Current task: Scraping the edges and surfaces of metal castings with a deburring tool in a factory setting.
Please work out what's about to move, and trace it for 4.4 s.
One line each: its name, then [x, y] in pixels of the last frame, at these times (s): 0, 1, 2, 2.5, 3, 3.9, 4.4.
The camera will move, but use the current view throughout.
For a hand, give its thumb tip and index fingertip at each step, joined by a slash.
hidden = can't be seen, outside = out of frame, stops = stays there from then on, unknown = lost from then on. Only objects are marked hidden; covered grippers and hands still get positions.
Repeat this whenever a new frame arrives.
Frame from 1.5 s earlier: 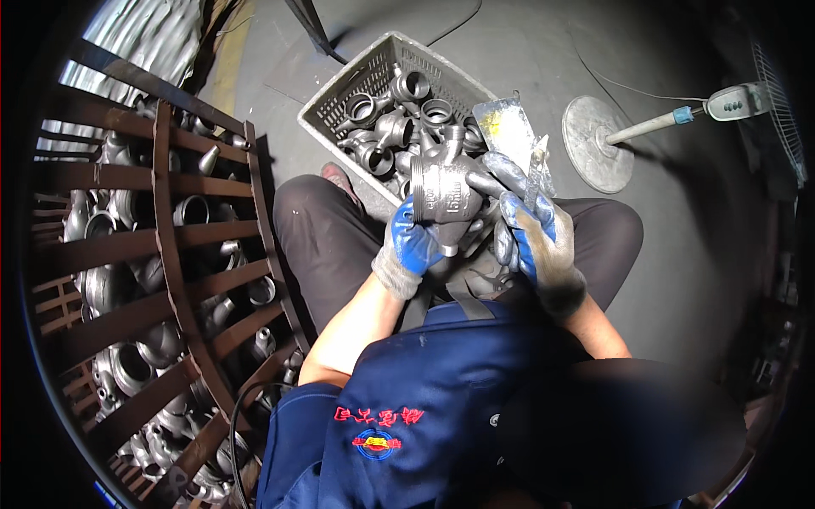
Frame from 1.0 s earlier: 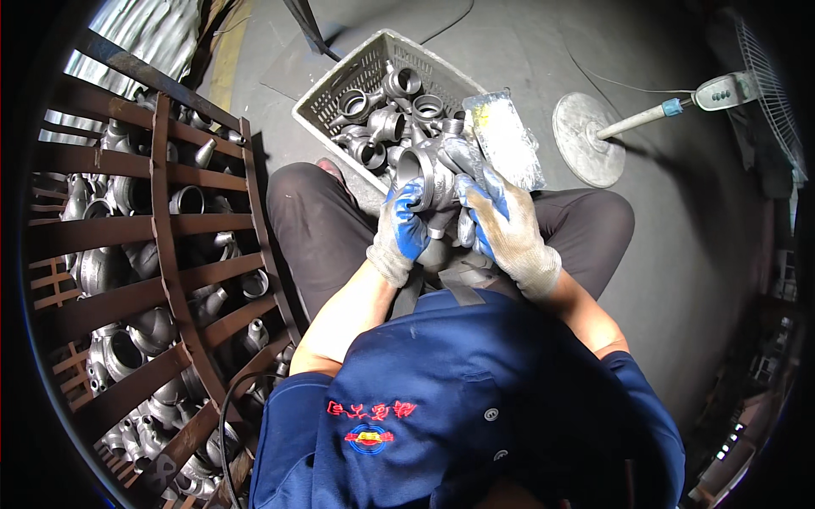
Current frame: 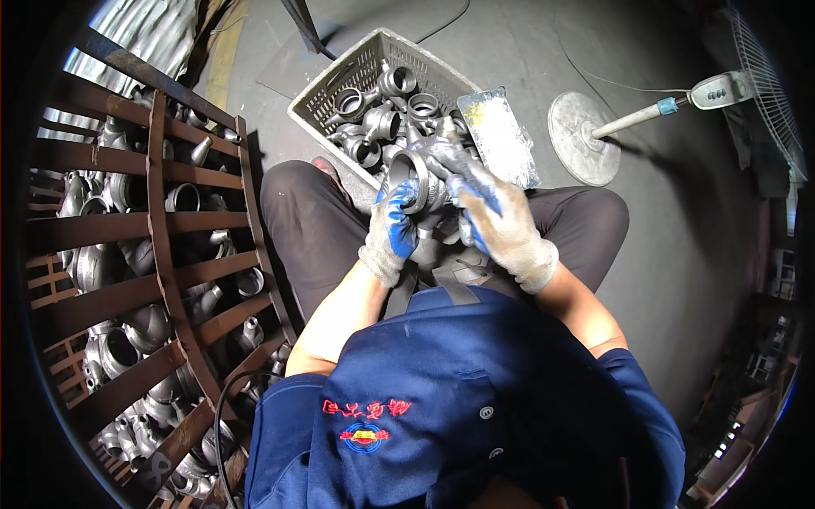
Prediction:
silver metal casting with spout: [423, 182] [460, 204] [467, 193] [471, 203] [471, 196] [455, 190] [449, 200]
flat metal deburring blade: hidden [526, 140] [539, 145] [549, 165] [550, 164] [530, 156] [514, 167]
left hand: [421, 192]/[431, 179] [422, 173]/[442, 168] [414, 190]/[423, 180] [449, 209]/[426, 159] [424, 206]/[433, 192] [402, 188]/[406, 172] [389, 185]/[405, 184]
right hand: [459, 186]/[446, 154] [489, 175]/[491, 159] [509, 173]/[506, 165] [512, 179]/[509, 170] [520, 175]/[510, 165] [507, 180]/[496, 169] [497, 183]/[496, 185]

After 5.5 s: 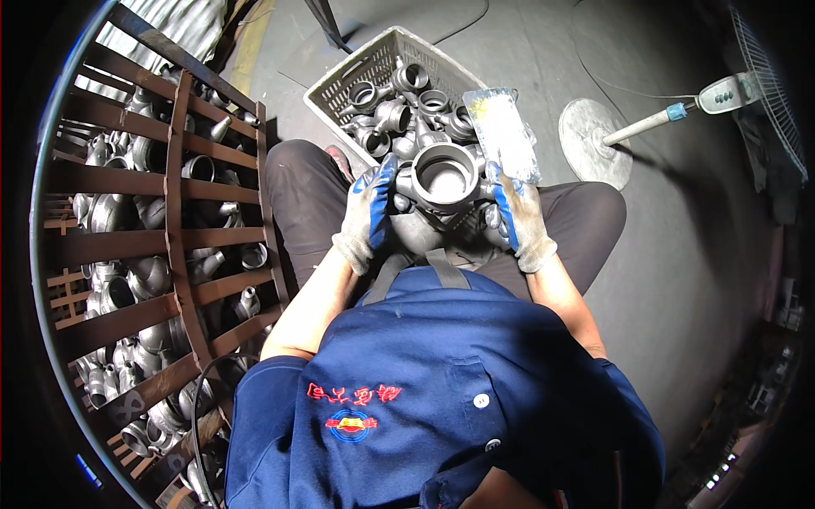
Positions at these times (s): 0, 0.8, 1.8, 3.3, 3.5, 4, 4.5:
silver metal casting with spout: [444, 179] [430, 177] [433, 187] [440, 181] [442, 182] [417, 155] hidden
flat metal deburring blade: hidden hidden [516, 157] [480, 128] [491, 119] hidden hidden
left hand: [387, 160]/[403, 171] [385, 165]/[392, 167] [381, 159]/[396, 165] [392, 164]/[414, 169] [390, 164]/[410, 166] [372, 181]/[363, 138] unknown
right hand: [486, 194]/[487, 167] [495, 179]/[471, 177] [496, 177]/[475, 152] [476, 172]/[464, 157] [494, 198]/[481, 166] [501, 165]/[483, 145] [487, 185]/[480, 170]

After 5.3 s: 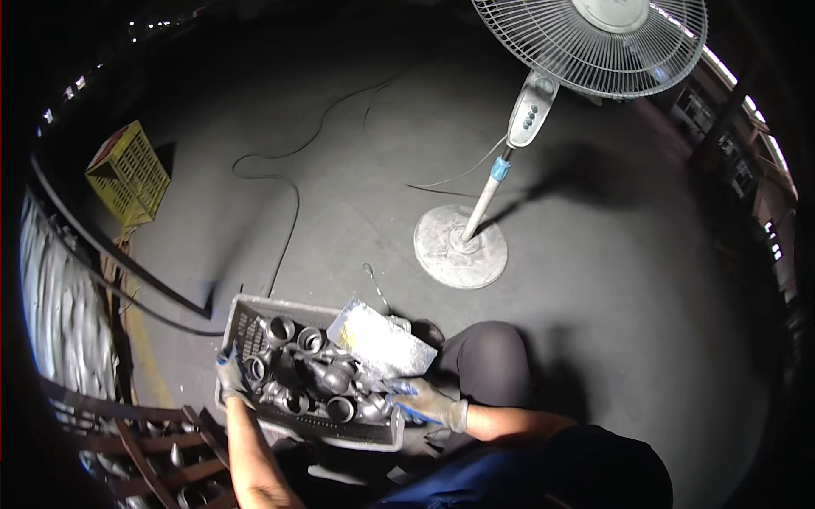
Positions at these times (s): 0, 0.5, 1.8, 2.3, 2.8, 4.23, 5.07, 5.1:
silver metal casting with spout: [256, 369] [261, 374] [323, 420] [347, 421] [348, 426] [325, 430] [347, 429] [347, 427]
flat metal deburring blade: hidden hidden hidden [435, 380] [401, 380] hidden [402, 401] [403, 397]
left hand: [236, 345]/[239, 345] [267, 369]/[262, 374] [330, 418]/[305, 394] [351, 438]/[339, 421] [331, 454]/[328, 447] [286, 434]/[299, 412] [309, 432]/[317, 413] [306, 434]/[313, 414]
right hand: [387, 399]/[378, 392] [381, 404]/[374, 386] [374, 421]/[363, 397] [436, 431]/[412, 420] [392, 424]/[376, 407] [378, 450]/[371, 431] [390, 431]/[381, 408] [393, 424]/[383, 404]

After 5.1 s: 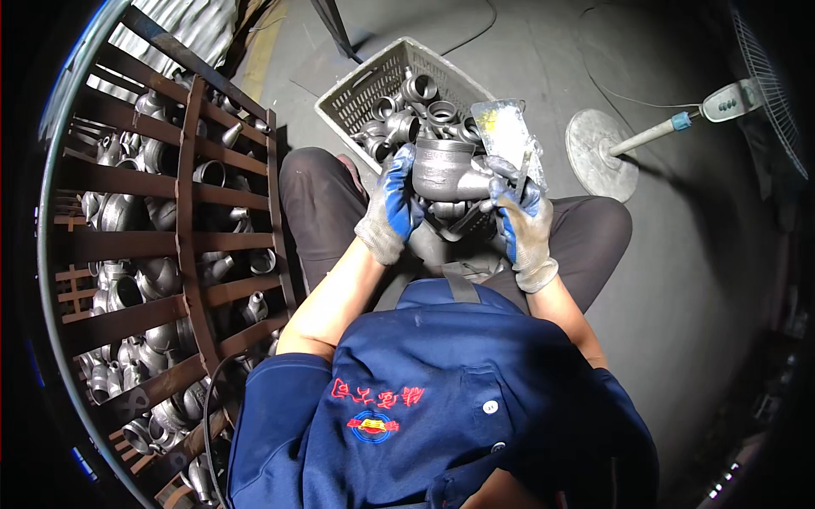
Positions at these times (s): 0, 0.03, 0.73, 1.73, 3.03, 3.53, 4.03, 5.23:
silver metal casting with spout: [446, 171] [447, 169] [470, 180] [432, 176] [439, 185] [437, 183] [437, 185] [443, 193]
flat metal deburring blade: [523, 173] [527, 170] [545, 159] [467, 175] [474, 189] [478, 200] [477, 189] [476, 200]
left hand: [409, 149]/[430, 140] [404, 149]/[423, 140] [448, 187]/[445, 155] [453, 194]/[413, 143] [449, 204]/[423, 159] [449, 203]/[418, 151] [449, 206]/[426, 159] [444, 207]/[437, 168]
right hand: [490, 192]/[497, 168] [498, 187]/[501, 166] [527, 184]/[517, 170] [500, 214]/[494, 189] [510, 230]/[495, 208] [513, 218]/[495, 206] [507, 225]/[492, 192] [519, 231]/[504, 209]

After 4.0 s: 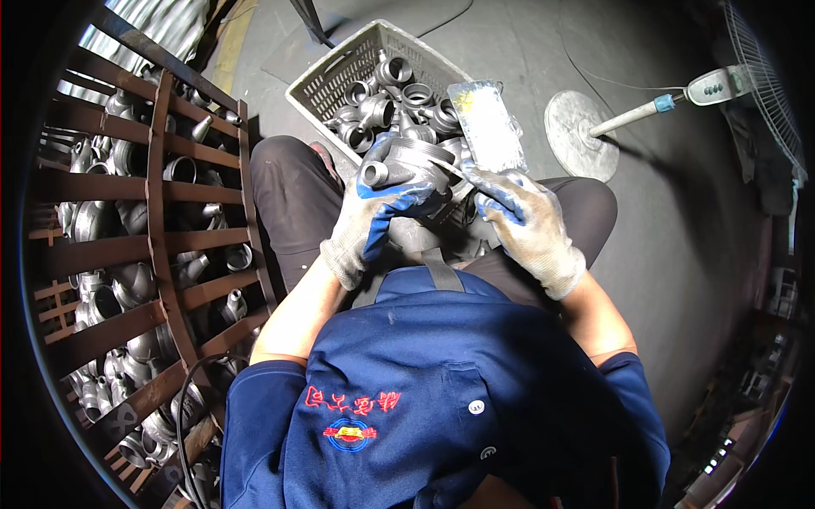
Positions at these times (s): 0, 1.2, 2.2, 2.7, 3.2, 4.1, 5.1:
silver metal casting with spout: [414, 169] [420, 177] [421, 174] [421, 172] [423, 173] [436, 180] [445, 204]
flat metal deburring blade: [456, 172] [455, 183] [457, 182] [464, 185] [465, 175] [488, 158] hidden
left hand: [427, 191]/[401, 142] [421, 192]/[413, 151] [424, 197]/[407, 141] [427, 190]/[412, 140] [419, 184]/[405, 139] [444, 211]/[426, 144] [462, 242]/[429, 146]
right hand: [489, 209]/[472, 175] [502, 215]/[485, 192] [515, 218]/[490, 191] [512, 212]/[486, 186] [513, 211]/[492, 179] [464, 197]/[461, 178] [479, 192]/[464, 187]

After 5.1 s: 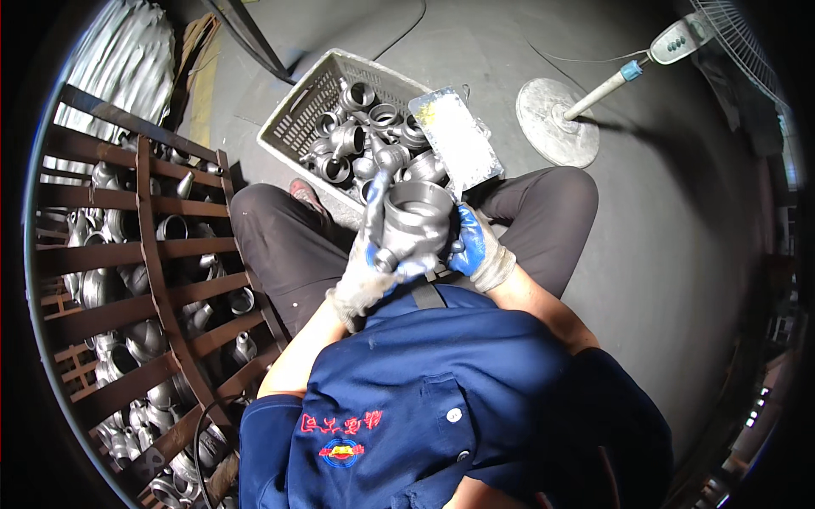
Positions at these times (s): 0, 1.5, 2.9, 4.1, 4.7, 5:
silver metal casting with spout: [415, 223] [387, 204] [346, 180] [351, 183] stops
flat metal deburring blade: hidden [483, 163] [390, 184] [390, 190] stops
left hand: [435, 258]/[385, 172] [374, 210]/[383, 196] [364, 214]/[356, 191] [373, 222]/[372, 206] [371, 219]/[363, 191] [362, 220]/[358, 194]
right hand: [451, 203]/[434, 202] [491, 171]/[487, 161] [440, 213]/[420, 186] [441, 218]/[420, 202] [441, 218]/[418, 190] [439, 226]/[415, 196]

